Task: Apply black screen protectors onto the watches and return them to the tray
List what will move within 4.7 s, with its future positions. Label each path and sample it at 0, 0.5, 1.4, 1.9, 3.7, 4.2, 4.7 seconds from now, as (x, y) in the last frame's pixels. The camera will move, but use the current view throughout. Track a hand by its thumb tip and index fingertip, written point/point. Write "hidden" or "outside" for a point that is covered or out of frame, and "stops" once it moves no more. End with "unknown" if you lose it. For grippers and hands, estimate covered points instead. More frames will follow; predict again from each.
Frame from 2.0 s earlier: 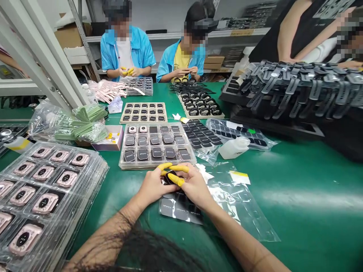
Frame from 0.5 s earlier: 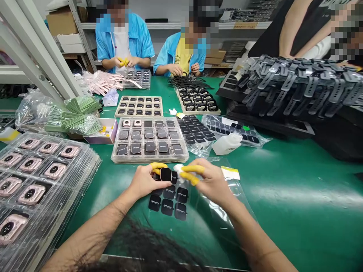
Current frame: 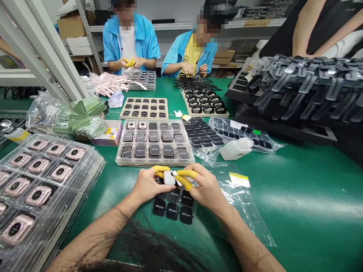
pink square smartwatch body: (169, 178) (169, 179) (168, 174) (171, 181) (173, 183) (175, 147) (167, 139)
clear sheet of black screen protectors: (174, 202) (175, 196) (188, 194) (180, 201) (184, 205) (181, 196) (176, 201)
small white wiping cloth: (170, 178) (189, 170) (189, 170) (189, 170) (189, 170) (189, 170) hidden
black screen protector: hidden hidden (210, 173) (172, 180) (173, 183) (175, 147) (167, 139)
left hand: (173, 188)/(169, 172) (174, 186)/(170, 171) (175, 186)/(168, 168) (174, 190)/(174, 174) (177, 195)/(174, 177) (176, 186)/(172, 168) (169, 185)/(174, 172)
right hand: (175, 178)/(169, 176) (185, 174)/(183, 162) (210, 172)/(208, 172) (173, 177)/(176, 177) (174, 175)/(174, 166) (167, 140)/(170, 141) (137, 130)/(143, 128)

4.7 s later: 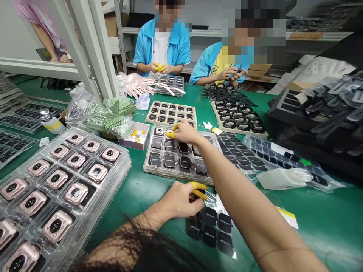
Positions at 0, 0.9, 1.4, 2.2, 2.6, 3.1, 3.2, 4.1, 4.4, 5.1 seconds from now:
pink square smartwatch body: (199, 150) (183, 133) stops
pink square smartwatch body: (170, 134) (201, 195) (202, 206) (199, 198) (200, 197) (202, 201) (203, 205) (212, 225) (213, 219) (207, 208)
clear sheet of black screen protectors: (210, 225) (213, 226) (210, 241) (212, 230) (210, 225) (213, 221) (224, 229) (225, 224) (231, 231) (218, 223)
small white wiping cloth: hidden hidden (225, 197) (209, 201) (207, 192) (232, 188) (239, 195) stops
black screen protector: (199, 150) (183, 133) stops
left hand: (201, 204)/(207, 190) (212, 213)/(204, 188) (213, 229)/(208, 201) (209, 213)/(200, 193) (207, 213)/(200, 194) (209, 213)/(204, 195) unknown
right hand: (165, 136)/(171, 134) (211, 200)/(209, 201) (228, 196)/(225, 193) (212, 199)/(207, 199) (210, 200)/(204, 200) (233, 194)/(229, 186) (228, 204)/(222, 194) (233, 203)/(224, 199) (234, 200)/(229, 199) (214, 207)/(213, 203)

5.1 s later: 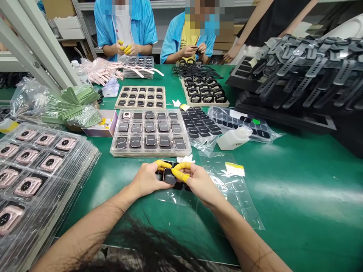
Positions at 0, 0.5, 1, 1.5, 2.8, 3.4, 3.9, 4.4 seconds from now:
pink square smartwatch body: (170, 177) (170, 176) (170, 177) (168, 174) (138, 117) stops
pink square smartwatch body: (126, 116) (126, 116) (126, 116) (126, 116) (126, 116) (124, 118) (142, 142) (161, 166)
clear sheet of black screen protectors: (178, 187) (178, 187) (178, 187) (176, 187) (175, 179) (169, 178) (172, 178) (174, 175)
black screen protector: (170, 176) (170, 176) (170, 177) (168, 174) (138, 117) stops
left hand: (173, 186)/(172, 168) (173, 186)/(172, 169) (173, 186)/(172, 169) (173, 184)/(169, 169) (175, 180)/(170, 160) (174, 180)/(170, 166) (174, 180)/(170, 160) (168, 170)/(167, 158)
right hand: (171, 173)/(173, 171) (169, 172)/(173, 170) (169, 171)/(173, 170) (169, 171)/(174, 164) (139, 115)/(139, 114) (123, 122)/(128, 119) (144, 146)/(152, 140) (189, 155)/(192, 156)

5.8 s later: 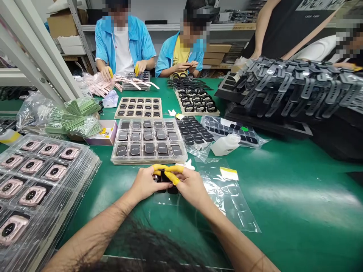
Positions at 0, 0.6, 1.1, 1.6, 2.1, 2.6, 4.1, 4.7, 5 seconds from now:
pink square smartwatch body: (166, 176) (169, 188) (166, 178) (165, 176) (165, 175) (163, 173) (160, 174) (160, 170) (161, 168)
clear sheet of black screen protectors: (172, 190) (179, 202) (175, 193) (174, 189) (174, 188) (175, 180) (177, 178) (177, 178) (172, 184)
small white wiping cloth: (185, 165) (181, 166) (165, 177) (165, 175) (167, 168) (183, 165) hidden hidden hidden
black screen protector: hidden hidden hidden hidden hidden hidden (184, 172) (184, 171) (204, 168)
left hand: (172, 186)/(168, 169) (172, 205)/(175, 181) (167, 187)/(168, 171) (168, 184)/(166, 170) (168, 184)/(166, 170) (167, 181)/(163, 165) (167, 183)/(160, 165) (167, 179)/(160, 162) (169, 177)/(162, 161)
right hand: (165, 174)/(163, 173) (188, 168)/(184, 168) (166, 178)/(162, 178) (169, 173)/(167, 175) (167, 172)/(167, 174) (179, 171)/(179, 159) (186, 166)/(184, 161) (181, 167)/(182, 165) (202, 168)/(202, 170)

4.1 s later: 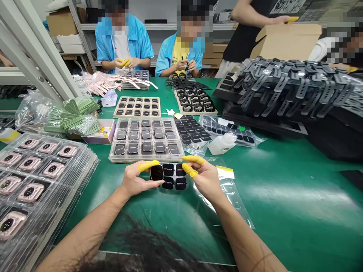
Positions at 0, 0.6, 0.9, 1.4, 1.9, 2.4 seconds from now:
pink square smartwatch body: (157, 172) (157, 169) (158, 166) (165, 176) stops
clear sheet of black screen protectors: (174, 176) (173, 176) (169, 182) (169, 194) stops
black screen protector: (180, 170) (180, 170) (199, 166) (165, 176) stops
left hand: (163, 181)/(157, 164) (163, 177)/(157, 160) (165, 176)/(159, 160) (167, 185)/(167, 169) stops
right hand: (182, 164)/(180, 160) (178, 166)/(179, 163) (197, 166)/(198, 168) (166, 172)/(171, 172) stops

